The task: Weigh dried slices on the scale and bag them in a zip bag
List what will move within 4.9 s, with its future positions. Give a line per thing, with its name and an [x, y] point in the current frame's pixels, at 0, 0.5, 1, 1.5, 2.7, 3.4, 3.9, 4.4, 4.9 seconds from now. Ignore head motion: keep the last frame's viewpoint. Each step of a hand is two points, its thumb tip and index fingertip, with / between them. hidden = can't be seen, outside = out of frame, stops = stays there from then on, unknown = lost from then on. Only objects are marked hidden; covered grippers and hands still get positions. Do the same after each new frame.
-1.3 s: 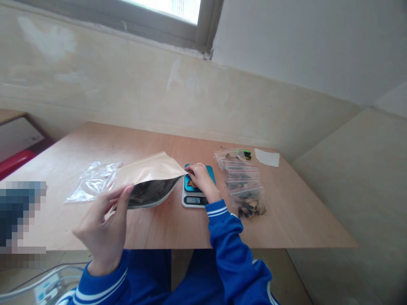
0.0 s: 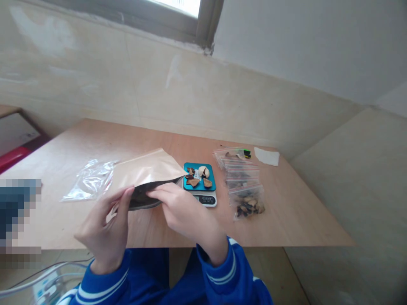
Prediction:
kraft paper pouch with red label: [146, 175] [151, 185] [149, 183] [146, 175] stops
handful of brown dried slices: hidden hidden hidden [159, 193] [198, 162] [195, 165] stops
left hand: [130, 193]/[126, 189] [149, 219]/[152, 214] [139, 211]/[139, 203] [135, 189]/[131, 186] [126, 183]/[121, 184] stops

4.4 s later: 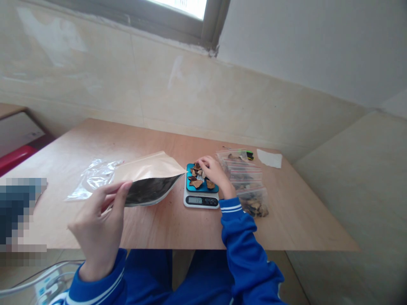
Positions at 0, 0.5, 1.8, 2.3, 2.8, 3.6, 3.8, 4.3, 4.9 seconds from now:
kraft paper pouch with red label: [147, 175] [147, 176] [150, 176] [151, 183] [150, 176] [148, 157] [147, 157] [146, 159] [156, 149]
left hand: [129, 185]/[124, 185] [129, 185]/[124, 185] [137, 195]/[134, 191] [149, 213]/[151, 206] [135, 194]/[135, 191] [121, 131]/[123, 137] [98, 132]/[121, 138] [118, 156]/[117, 148] [134, 167]/[130, 161]
right hand: [199, 162]/[195, 165] [197, 174]/[191, 177] [149, 201]/[140, 200] unknown

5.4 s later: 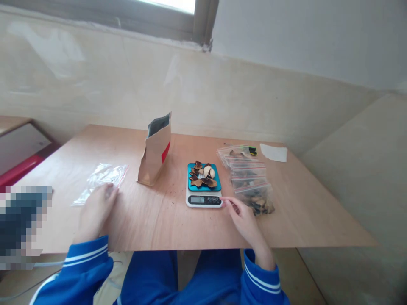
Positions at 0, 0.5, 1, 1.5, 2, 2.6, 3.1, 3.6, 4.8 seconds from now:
clear zip bag: [100, 181] [93, 186] [189, 187] [182, 190] [174, 196] [173, 196] [172, 196] [175, 198] [184, 190]
dark-edged brown dried slice: [208, 181] [208, 181] [208, 181] [208, 181] [213, 184] [213, 180] [217, 183] [216, 183] [218, 179]
left hand: [120, 187]/[117, 188] [109, 191]/[108, 195] [178, 223]/[179, 215] [161, 196]/[160, 205] [155, 200]/[153, 211] [154, 200]/[155, 209] [153, 201]/[154, 209] [155, 201]/[155, 211] [169, 192]/[167, 204]
right hand: [226, 200]/[219, 200] [198, 209]/[188, 208] [187, 207]/[182, 212] [212, 191]/[206, 187] [220, 190]/[216, 186] [223, 186]/[217, 186] [224, 190]/[219, 186] [240, 200]/[232, 197] [218, 185]/[217, 178]

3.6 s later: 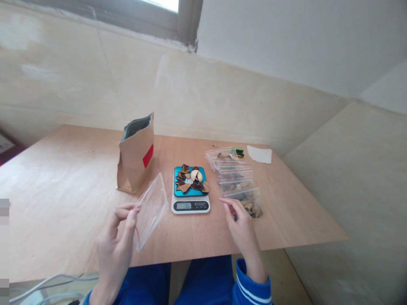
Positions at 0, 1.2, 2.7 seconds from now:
clear zip bag: [151, 210] [163, 201] [160, 200]
dark-edged brown dried slice: [203, 187] [203, 184] [157, 210]
tan dried slice: [184, 188] [184, 188] [193, 188]
left hand: [133, 212]/[134, 222] [149, 201]/[148, 213] [147, 200]/[149, 207]
right hand: [226, 204]/[219, 201] [203, 190]/[202, 182] [191, 188]/[193, 183]

